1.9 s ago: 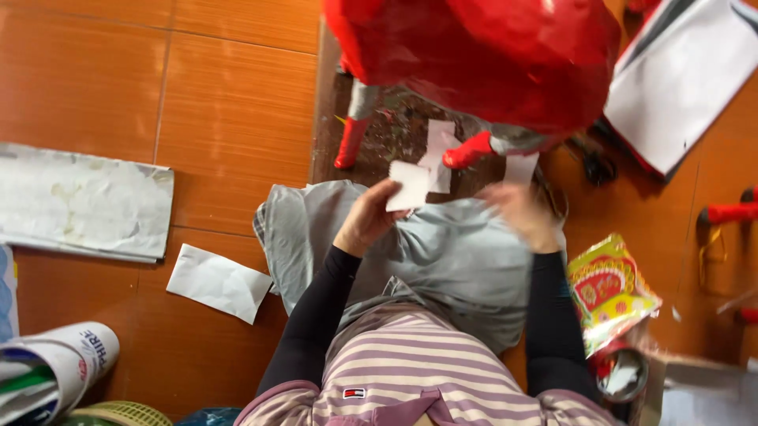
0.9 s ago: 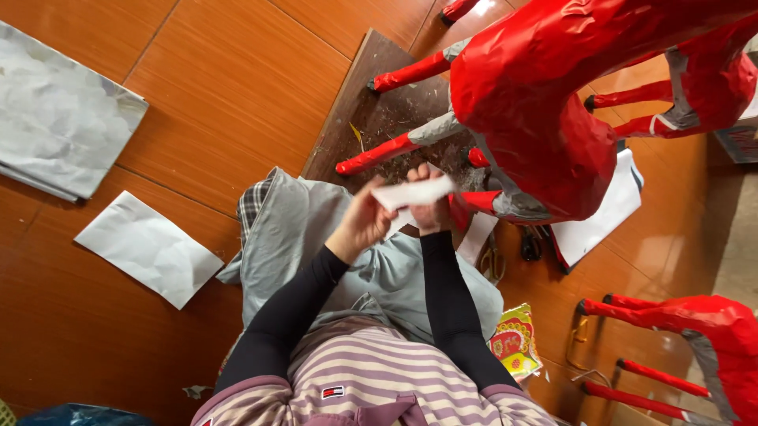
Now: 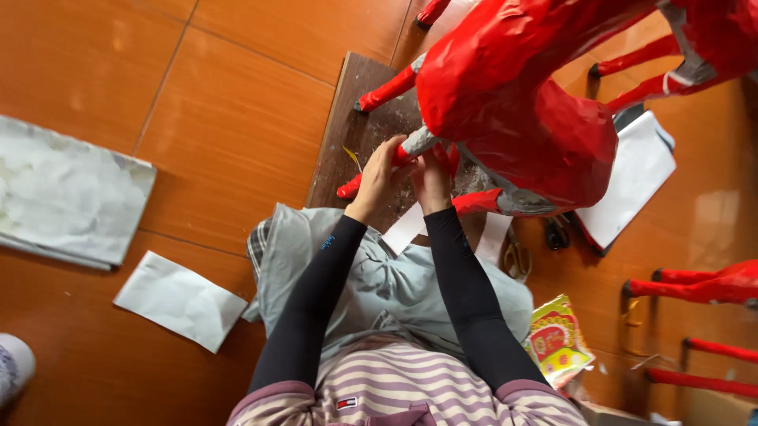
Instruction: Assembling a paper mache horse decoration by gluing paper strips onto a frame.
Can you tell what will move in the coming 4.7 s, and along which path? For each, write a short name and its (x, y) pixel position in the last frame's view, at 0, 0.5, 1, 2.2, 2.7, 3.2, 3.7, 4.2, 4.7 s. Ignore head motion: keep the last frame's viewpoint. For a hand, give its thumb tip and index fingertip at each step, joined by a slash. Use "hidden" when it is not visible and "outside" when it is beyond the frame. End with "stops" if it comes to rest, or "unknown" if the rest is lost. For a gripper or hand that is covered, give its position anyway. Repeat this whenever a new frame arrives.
red paper strip with white back: (401, 148) (393, 122) (373, 142) (405, 148) (386, 148) (395, 157) (413, 164) (411, 156) (401, 155)
left hand: (413, 166)/(402, 137) (399, 164)/(394, 152) (354, 165)/(351, 165) (407, 143)/(405, 112) (381, 162)/(381, 144) (394, 167)/(399, 160) (423, 198)/(426, 166) (412, 163)/(401, 148) (402, 159)/(395, 154)
right hand: (424, 143)/(425, 132) (391, 160)/(398, 153) (399, 159)/(418, 128) (393, 172)/(411, 139) (410, 158)/(414, 124) (390, 171)/(399, 131) (400, 177)/(414, 163) (409, 166)/(411, 156) (403, 180)/(424, 156)

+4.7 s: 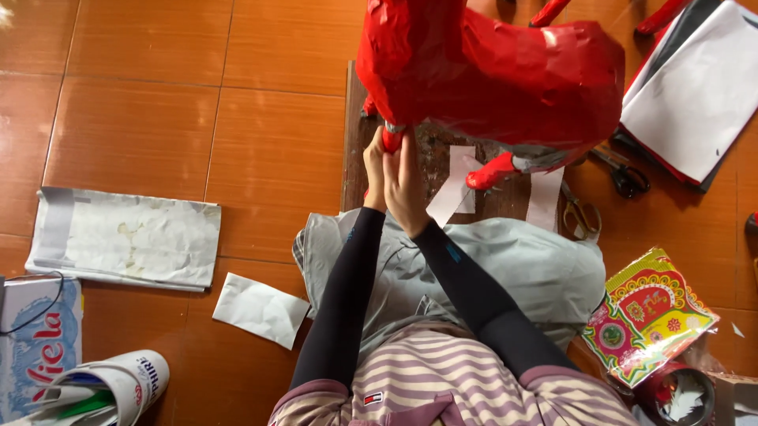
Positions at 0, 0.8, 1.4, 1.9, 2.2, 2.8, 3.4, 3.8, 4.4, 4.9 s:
red paper mache horse: (491, 80) (491, 80) (491, 80) (491, 80) (491, 80) (491, 80) (491, 106) (490, 96) (420, 101) (442, 100)
left hand: (403, 144)/(395, 141) (411, 146)/(401, 141) (378, 117)/(391, 123) (382, 119)/(382, 123) (381, 124)/(383, 121) (389, 117)/(389, 92) (415, 152)/(413, 130) (398, 175)/(370, 140) (359, 193)/(344, 174) (375, 225)/(371, 220)
right hand: (387, 157)/(404, 131) (389, 142)/(389, 136) (384, 134)/(383, 131) (383, 134)/(383, 115) (385, 133)/(383, 115) (372, 150)/(375, 119) (367, 165)/(367, 159) (408, 201)/(413, 184) (469, 175)/(478, 162) (537, 199)/(540, 193)

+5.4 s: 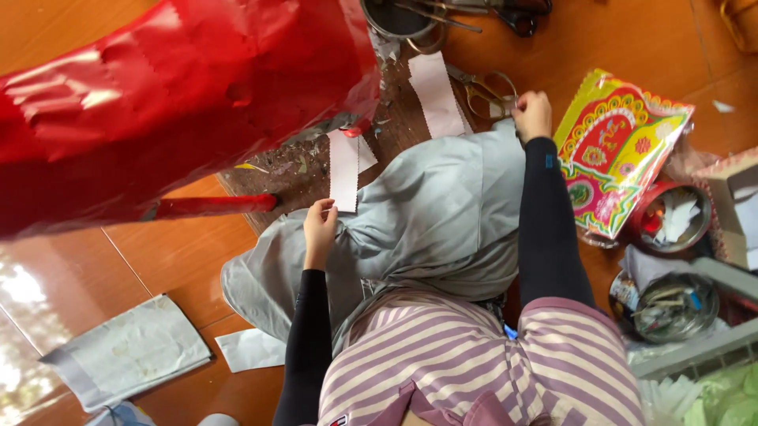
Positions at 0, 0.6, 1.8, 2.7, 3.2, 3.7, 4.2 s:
small paper piece: (502, 109) hidden (122, 305) (112, 285) (149, 272) (137, 279) (126, 276)
thin dark glue brush: hidden hidden hidden (353, 200) (333, 201) (343, 192) (358, 194)
left hand: (335, 207)/(332, 201) (381, 192)/(373, 174) (288, 201)/(284, 174) (274, 206)/(257, 181) (291, 206)/(275, 177) (283, 207)/(269, 178) (280, 209)/(266, 174)
right hand: (516, 111)/(522, 106) (396, 177)/(390, 165) (469, 188)/(457, 179) (403, 216)/(388, 204) (387, 215)/(364, 204) (397, 209)/(379, 198) (408, 208)/(395, 196)

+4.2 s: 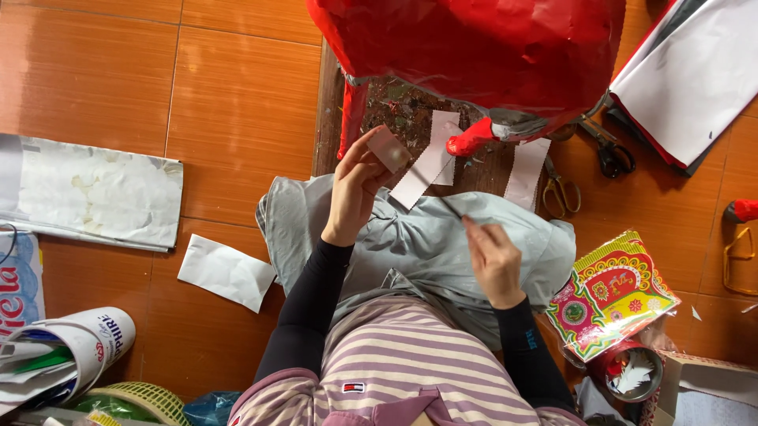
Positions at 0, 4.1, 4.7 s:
right hand: (471, 230)/(470, 214) outside (590, 2)/outside

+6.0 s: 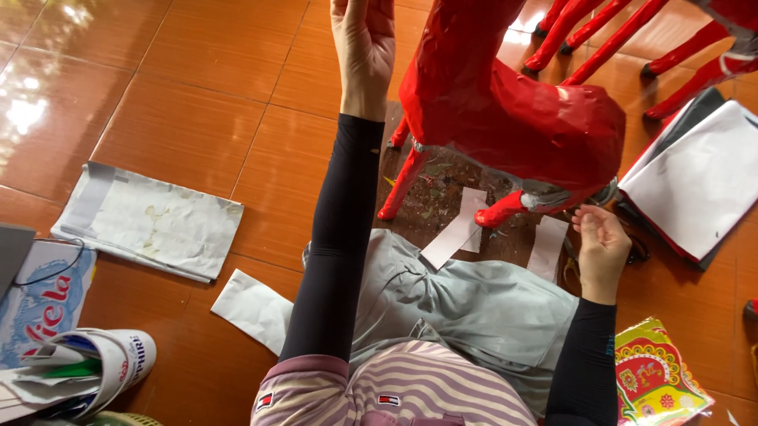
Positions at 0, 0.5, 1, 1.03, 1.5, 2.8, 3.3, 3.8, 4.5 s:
red paper mache horse: (509, 118) (509, 118) (509, 118) (509, 118) (526, 105) (401, 112) (364, 153) (359, 166) (450, 75)
right hand: (586, 213)/(581, 208) (581, 225)/(577, 219) (505, 257)/(505, 249) (504, 255)/(504, 247) (488, 230)/(497, 217) (500, 281)/(481, 213) (495, 314)/(488, 247) (511, 364)/(505, 293) (522, 328)/(530, 253)

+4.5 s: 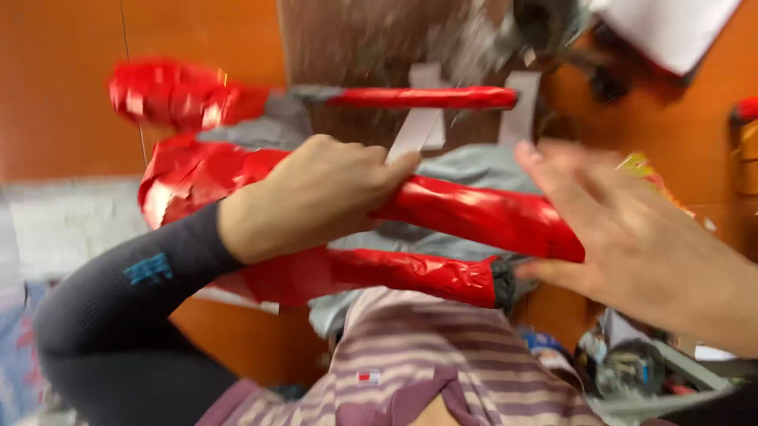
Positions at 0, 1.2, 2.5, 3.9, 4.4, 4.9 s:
red paper mache horse: (225, 154) hidden (446, 106) (504, 96) stops
long white serrated paper strip: (415, 130) (415, 130) (415, 130) (415, 130) (415, 130) (422, 198)
left hand: (383, 210)/(404, 164) (301, 172)/(288, 156) (359, 151)/(343, 134) (419, 279)/(418, 272) (393, 210)/(392, 201) (382, 191)/(399, 196)
right hand: (519, 296)/(521, 192) (466, 237)/(476, 147) (455, 139)/(456, 135) (417, 213)/(415, 193) (405, 218)/(403, 202) (417, 242)/(410, 233)

